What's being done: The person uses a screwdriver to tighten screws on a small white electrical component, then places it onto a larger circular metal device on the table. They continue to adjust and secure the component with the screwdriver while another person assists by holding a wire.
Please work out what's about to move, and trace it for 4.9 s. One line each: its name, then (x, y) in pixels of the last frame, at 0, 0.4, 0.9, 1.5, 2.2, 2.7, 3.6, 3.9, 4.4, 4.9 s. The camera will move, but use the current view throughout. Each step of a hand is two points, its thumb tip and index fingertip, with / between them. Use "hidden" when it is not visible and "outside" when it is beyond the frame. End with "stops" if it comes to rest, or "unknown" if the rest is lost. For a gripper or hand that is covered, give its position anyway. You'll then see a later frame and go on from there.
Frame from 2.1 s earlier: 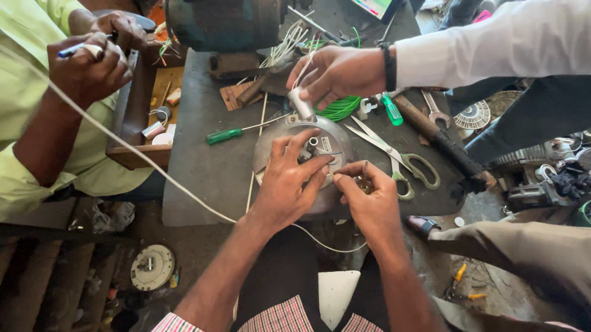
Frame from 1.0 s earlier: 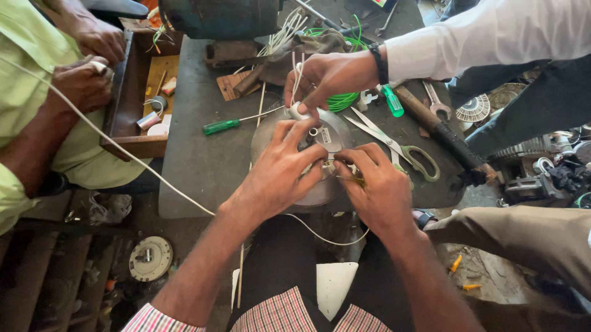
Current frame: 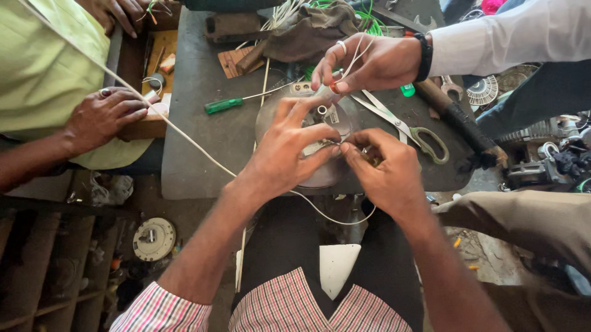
small yellow screwdriver: (372, 158) (374, 181) (358, 179) hidden hidden hidden (356, 167) (353, 168) (347, 169) hidden
right hand: (345, 149)/(350, 143) (358, 136)/(350, 152) (346, 154)/(349, 142) (351, 151)/(358, 146) (341, 150)/(350, 134) (344, 158)/(352, 146) (345, 155)/(354, 139) (347, 152)/(346, 148) (343, 159)/(347, 146) (349, 149)/(351, 150)

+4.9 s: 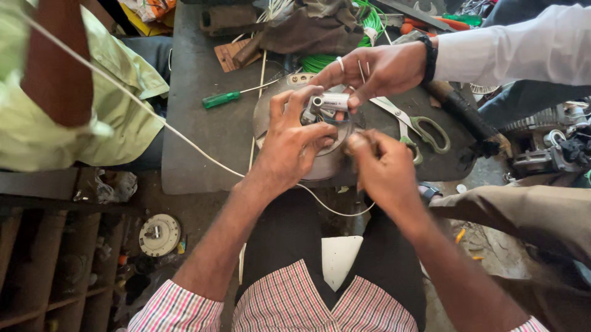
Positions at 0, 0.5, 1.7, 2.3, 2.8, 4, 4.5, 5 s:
white cylindrical capacitor with wires: (335, 101) (335, 101) (335, 101) (335, 101) (335, 101) (371, 86) (333, 93) (320, 102)
small yellow screwdriver: hidden hidden hidden hidden (380, 142) hidden (365, 141) (371, 129)
left hand: (327, 145)/(332, 133) (328, 144)/(331, 134) (325, 126)/(315, 114) (329, 132)/(333, 120) (337, 129)/(331, 120) (342, 139)/(318, 81) (326, 133)/(319, 90) (325, 136)/(322, 90)
right hand: (349, 144)/(352, 146) (342, 143)/(342, 147) (345, 139)/(349, 139) (345, 114)/(345, 107) (352, 133)/(349, 133) (369, 105)/(381, 96) (337, 120)/(349, 108) (338, 138)/(342, 114)

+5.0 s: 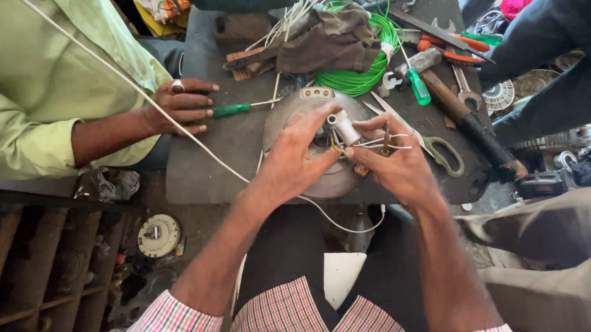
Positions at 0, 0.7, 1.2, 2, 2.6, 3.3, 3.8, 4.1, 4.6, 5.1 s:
small yellow screwdriver: (386, 148) (398, 161) (416, 166) (398, 178) (401, 175) (404, 172) (397, 172) (393, 173) (376, 166) (367, 176)
left hand: (339, 151)/(339, 105) (340, 145)/(339, 104) (348, 147)/(349, 127) (360, 145)/(362, 135) (355, 162)/(356, 143) (342, 151)/(340, 135) (349, 151)/(348, 136) (350, 153)/(348, 140) (351, 157)/(350, 140) (346, 162)/(347, 147)
right hand: (351, 154)/(357, 130) (364, 150)/(367, 138) (387, 146)/(388, 133) (387, 144)/(395, 131) (360, 168)/(365, 151) (365, 175)/(359, 158) (356, 156)/(361, 149) (354, 155)/(358, 150) (379, 154)/(350, 137) (367, 160)/(364, 146)

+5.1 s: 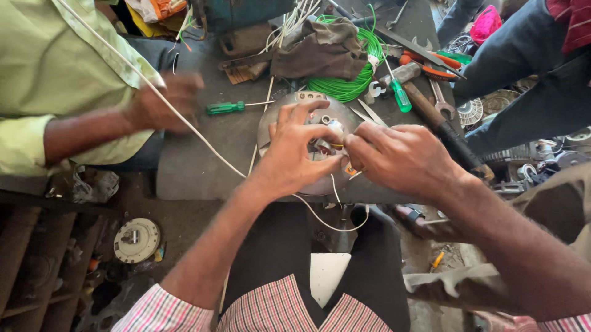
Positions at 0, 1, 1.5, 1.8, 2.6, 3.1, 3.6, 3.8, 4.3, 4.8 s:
small yellow screwdriver: (357, 173) (358, 183) (364, 171) (367, 165) (381, 184) (374, 181) (381, 185) (384, 186) (323, 203) (342, 190)
left hand: (338, 160)/(339, 145) (339, 154)/(343, 143) (339, 155)/(344, 145) (337, 154)/(343, 144) (340, 153)/(343, 142) (338, 153)/(344, 143) (339, 154)/(344, 143) (336, 151)/(340, 127) (317, 167)/(314, 116) (327, 154)/(332, 122)
right hand: (358, 159)/(355, 145) (358, 166)/(351, 146) (358, 155)/(365, 145) (351, 154)/(355, 147) (358, 148)/(359, 159) (353, 152)/(350, 157) (353, 156)/(355, 149) (367, 143)/(357, 163) (327, 200)/(322, 177) (345, 165)/(340, 158)

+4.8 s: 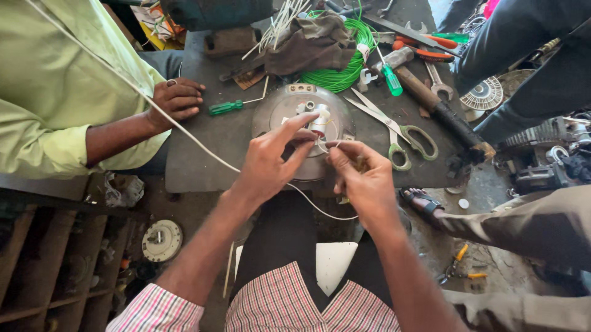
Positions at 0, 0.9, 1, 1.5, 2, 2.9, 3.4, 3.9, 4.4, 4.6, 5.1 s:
white cylindrical capacitor with wires: (319, 122) (314, 106) (315, 106) (314, 105) (313, 104) (315, 114) (316, 114) (313, 105) stops
small yellow screwdriver: (331, 178) (363, 153) (364, 152) (362, 151) (363, 149) (345, 158) (336, 162) (364, 167) (338, 172) (361, 166) (351, 167)
left hand: (312, 143)/(313, 112) (326, 136)/(314, 110) (324, 135)/(313, 109) (324, 136)/(317, 110) (325, 134)/(315, 110) (321, 139)/(317, 104) (325, 149)/(316, 107) (321, 140)/(318, 117) stops
right hand: (333, 153)/(329, 147) (335, 138)/(334, 136) (334, 139)/(333, 136) (333, 138)/(332, 135) (334, 139)/(334, 131) (350, 145)/(326, 131) (338, 151)/(334, 137) (340, 141)/(342, 141) (332, 148)/(336, 139) (339, 138)/(338, 144) (337, 140)/(342, 136)

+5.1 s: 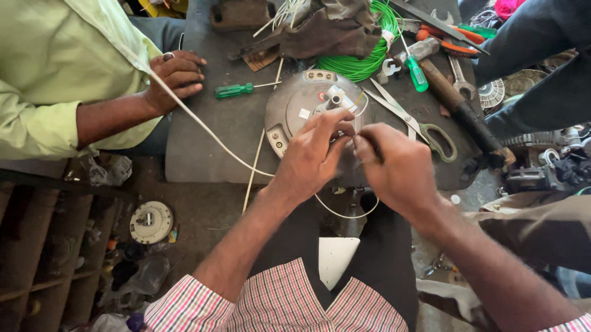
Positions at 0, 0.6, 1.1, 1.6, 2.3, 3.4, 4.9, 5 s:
white cylindrical capacitor with wires: (341, 100) (342, 99) (341, 99) (340, 100) (341, 99) (355, 95) (339, 90) (338, 89)
small yellow screwdriver: (372, 167) (360, 169) (367, 171) (365, 169) (363, 166) (421, 162) (408, 127) (410, 125)
left hand: (345, 139)/(347, 113) (344, 139)/(348, 113) (345, 139)/(348, 114) (342, 139)/(345, 116) (344, 140)/(349, 115) (345, 127)/(352, 92) (338, 129)/(336, 81) (337, 126)/(333, 79)
right hand: (362, 138)/(366, 133) (361, 142)/(366, 136) (359, 153)/(367, 137) (368, 136)/(364, 145) (360, 150)/(367, 133) (414, 170)/(417, 148) (402, 125)/(407, 112) (404, 124)/(409, 112)

